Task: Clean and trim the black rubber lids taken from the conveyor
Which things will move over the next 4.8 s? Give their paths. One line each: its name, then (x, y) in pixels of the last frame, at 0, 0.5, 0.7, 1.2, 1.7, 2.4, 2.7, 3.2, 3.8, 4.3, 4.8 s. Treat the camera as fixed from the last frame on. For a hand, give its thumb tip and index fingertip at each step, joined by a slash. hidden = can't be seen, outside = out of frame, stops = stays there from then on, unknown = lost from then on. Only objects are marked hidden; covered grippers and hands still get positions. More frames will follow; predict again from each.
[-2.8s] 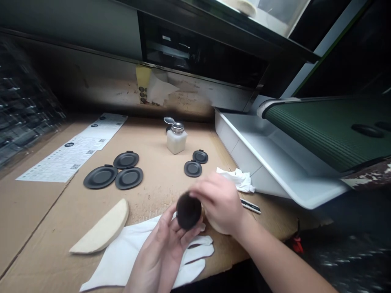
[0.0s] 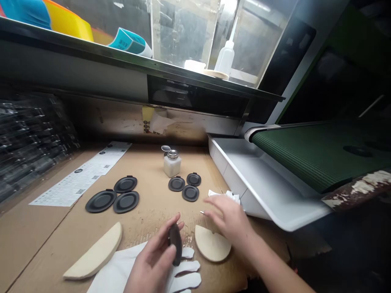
large black rubber lid: (175, 244) (166, 247) (166, 248) (172, 250) (173, 251) (170, 244) (171, 245) (172, 243) (167, 247) stops
notched cream half-round sponge: (212, 244) (212, 244) (212, 244) (212, 244) (212, 244) (212, 244) (212, 244) (212, 244) (205, 243) (186, 253) (184, 248)
crumpled white wiping cloth: (226, 198) (200, 206) (165, 224) (171, 225) (169, 226) (179, 216) (168, 226) (210, 195) (222, 206) stops
left hand: (177, 238)/(176, 221) (159, 234)/(173, 225) (162, 233)/(171, 229) (165, 233)/(176, 230) (166, 235)/(178, 233) (152, 231)/(179, 228) (155, 231)/(178, 232) (157, 231)/(176, 232) (156, 231)/(172, 223) (156, 231)/(173, 228) (158, 229)/(173, 227)
right hand: (207, 212)/(202, 204) (199, 200)/(196, 204) (170, 228)/(171, 234) (178, 228)/(179, 233) (172, 226)/(177, 232) (183, 218)/(183, 223) (172, 231)/(174, 232) (212, 195)/(214, 199) (205, 257)/(200, 232) (185, 259)/(173, 252) (187, 253)/(176, 250)

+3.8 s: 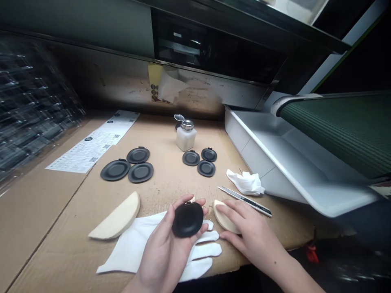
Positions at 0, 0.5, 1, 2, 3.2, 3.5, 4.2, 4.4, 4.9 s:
large black rubber lid: (188, 220) (189, 219) (189, 218) (191, 221) (189, 218) (188, 219) (189, 222) (189, 221) (184, 232)
notched cream half-round sponge: (226, 217) (209, 227) (206, 223) (206, 210) (200, 238) (208, 230) (213, 207) (224, 209) (182, 193)
right hand: (224, 229)/(219, 206) (205, 232)/(194, 224) (208, 226)/(196, 222) (210, 220)/(199, 211) (204, 239)/(195, 238) (215, 228)/(206, 228) (214, 208)/(211, 198) (225, 209)/(224, 196) (186, 200)/(180, 190)

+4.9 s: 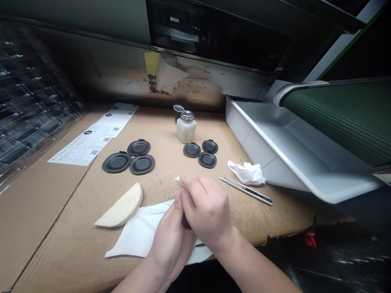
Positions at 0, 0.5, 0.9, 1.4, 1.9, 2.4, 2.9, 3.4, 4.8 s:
large black rubber lid: (186, 220) (186, 213) (187, 213) (191, 209) (187, 210) (190, 203) (187, 206) (190, 210) (188, 211)
notched cream half-round sponge: (183, 182) (190, 198) (187, 197) (214, 212) (197, 211) (183, 211) (180, 205) (209, 211) (232, 191)
left hand: (181, 194)/(195, 189) (169, 194)/(193, 190) (168, 194)/(193, 191) (170, 191)/(195, 186) (171, 193)/(196, 191) (168, 194)/(196, 193) (168, 194)/(197, 193) (172, 193)/(198, 190) (172, 191)/(195, 187)
right hand: (188, 190)/(182, 180) (196, 207)/(188, 198) (190, 210)/(181, 200) (211, 214)/(204, 205) (196, 216)/(189, 207) (187, 218)/(179, 206) (187, 215)/(178, 205) (220, 214)/(210, 208) (236, 193)/(231, 186)

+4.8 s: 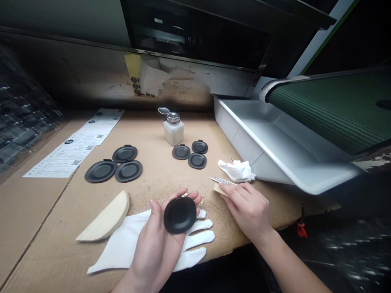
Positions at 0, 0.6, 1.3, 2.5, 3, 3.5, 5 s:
large black rubber lid: (180, 215) (180, 215) (182, 214) (137, 158) (137, 158) (137, 158) (191, 220)
notched cream half-round sponge: (222, 190) (188, 218) (212, 198) (214, 202) stops
silver utility knife: (232, 185) (232, 185) (232, 185) (232, 185) (232, 185) (232, 185) (241, 186)
left hand: (158, 198)/(183, 191) (156, 199)/(185, 192) (159, 198)/(183, 191) (174, 205)/(181, 195) unknown
right hand: (225, 193)/(220, 186) (196, 220)/(185, 215) (205, 203)/(200, 195) (168, 131)/(158, 132) outside (228, 145)/(217, 134) (233, 187)/(227, 185)

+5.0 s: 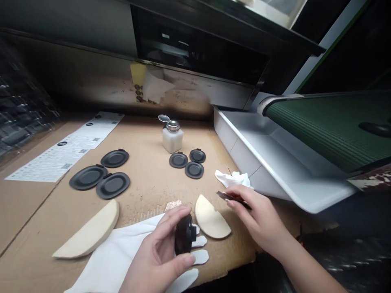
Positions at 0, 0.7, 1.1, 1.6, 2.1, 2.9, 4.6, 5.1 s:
large black rubber lid: (185, 235) (191, 242) (191, 241) (190, 242) (189, 241) (189, 241) (130, 166) (130, 166)
large black rubber lid: (374, 129) (374, 129) (374, 129) (374, 129) (374, 129) (374, 129) (374, 129) (368, 121)
silver utility knife: (239, 200) (261, 228) (262, 228) (264, 226) (264, 227) (261, 227) (237, 207) (237, 207)
left hand: (197, 246)/(189, 209) (207, 247)/(205, 217) (207, 248)/(205, 217) (206, 246)/(204, 216) (208, 245)/(207, 216) (207, 249)/(206, 217) unknown
right hand: (231, 200)/(225, 198) (246, 232)/(228, 230) (245, 236)/(227, 234) (245, 229)/(233, 229) (243, 236)/(233, 237) (242, 232)/(231, 230) (214, 109)/(210, 112) (371, 114)/(378, 112)

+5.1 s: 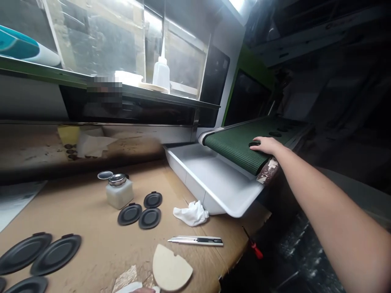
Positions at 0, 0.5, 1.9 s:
large black rubber lid: (255, 144) outside outside
notched cream half-round sponge: (171, 269) hidden (181, 245)
right hand: (251, 142)/(255, 140) outside/(119, 266) (173, 252)/(164, 244)

